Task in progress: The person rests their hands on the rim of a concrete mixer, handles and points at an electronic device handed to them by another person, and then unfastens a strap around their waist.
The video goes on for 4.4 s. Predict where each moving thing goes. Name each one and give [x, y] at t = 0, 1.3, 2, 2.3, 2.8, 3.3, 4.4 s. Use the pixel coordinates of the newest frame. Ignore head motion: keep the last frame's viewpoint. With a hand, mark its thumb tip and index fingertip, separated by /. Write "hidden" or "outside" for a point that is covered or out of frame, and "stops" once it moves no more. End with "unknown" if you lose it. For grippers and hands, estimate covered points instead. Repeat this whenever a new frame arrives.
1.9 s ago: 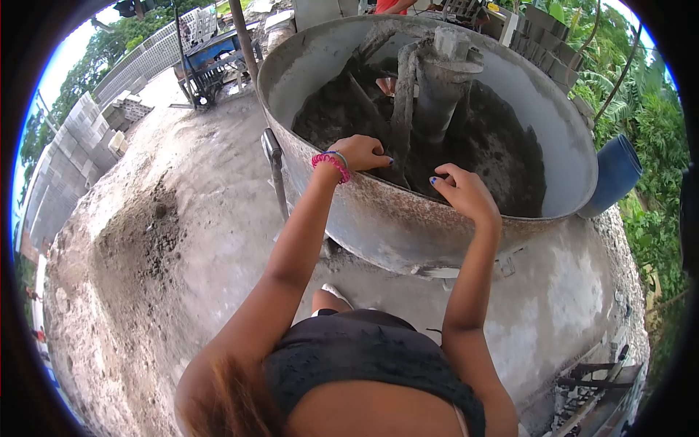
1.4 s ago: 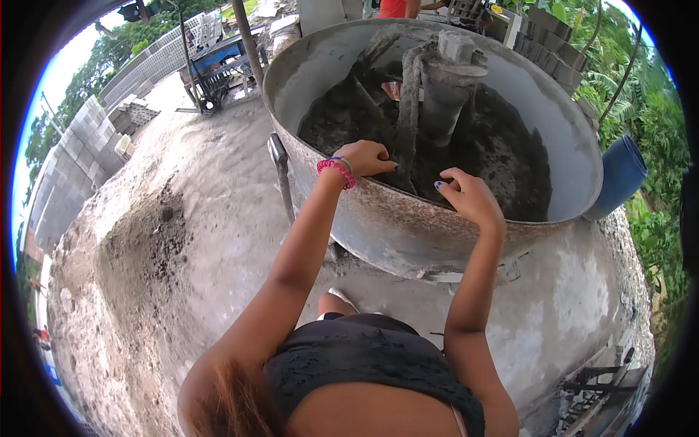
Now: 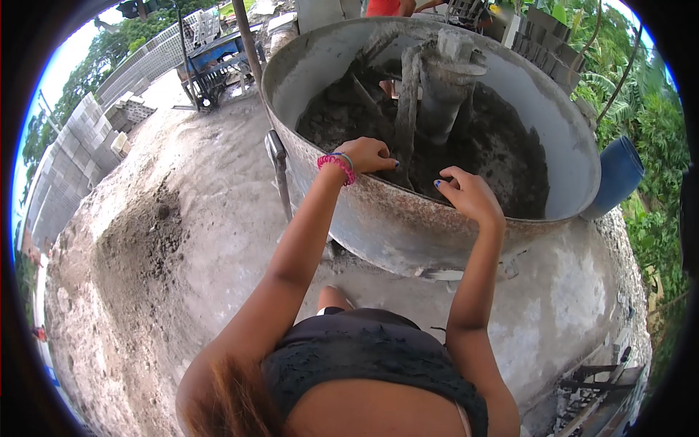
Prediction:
left hand: [394, 164]/[382, 158] [393, 176]/[382, 173] [392, 171]/[382, 166] [393, 166]/[384, 163] stops
right hand: [439, 184]/[446, 177] [586, 86]/[529, 42] unknown

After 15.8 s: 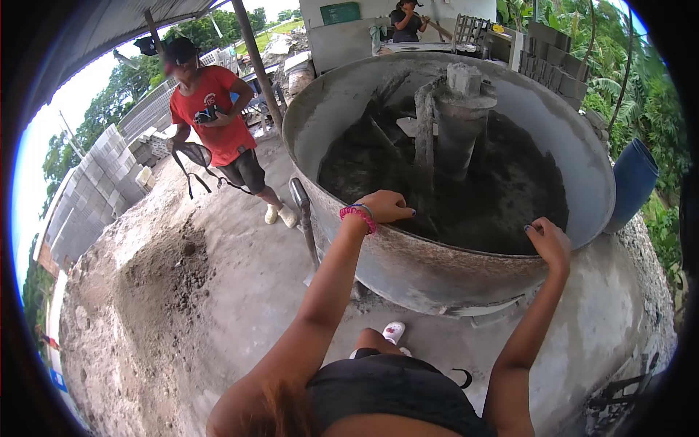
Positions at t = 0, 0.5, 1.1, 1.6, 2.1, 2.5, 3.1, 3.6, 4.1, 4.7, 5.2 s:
left hand: [412, 214]/[401, 210] [412, 213]/[400, 209] [414, 214]/[402, 210] [413, 215]/[401, 211] [412, 214]/[400, 210] [412, 215]/[401, 209] [412, 214]/[401, 210] [392, 195]/[388, 176] [171, 302]/[158, 314] [183, 302]/[177, 296] [119, 319]/[117, 313]
right hand: [530, 229]/[537, 229] [530, 228]/[537, 228] [533, 224]/[538, 224] [533, 224]/[538, 224] [532, 224]/[538, 223] [533, 223]/[539, 222] [532, 224]/[537, 222] [533, 224]/[538, 223] [538, 220]/[542, 216] [422, 204]/[429, 191] [422, 199]/[437, 204]

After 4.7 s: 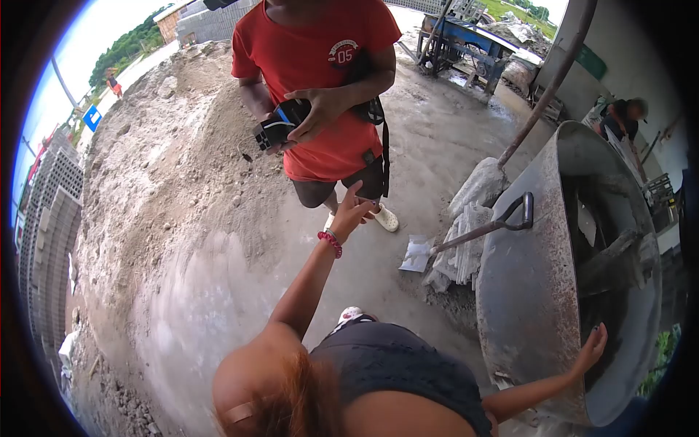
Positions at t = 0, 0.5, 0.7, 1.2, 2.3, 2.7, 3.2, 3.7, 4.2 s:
black electronic device with barcode label: [273, 131] [273, 131] [273, 131] [273, 131] [321, 132] [319, 141] [315, 150] [331, 154] [334, 153]
left hand: [369, 200]/[357, 181] [271, 153]/[272, 143] [265, 117]/[262, 108] [283, 106]/[287, 107] [331, 150]/[338, 155] [338, 159]/[315, 158] [336, 166]/[301, 153] [351, 180]/[313, 160] [356, 186]/[317, 163]
right hand: [597, 330]/[601, 325] [589, 318]/[586, 325] [589, 320]/[583, 324] [588, 322]/[583, 326] [581, 332]/[581, 336] [457, 168]/[457, 149] [328, 134]/[300, 135] [343, 135]/[306, 129] [470, 133]/[462, 93]

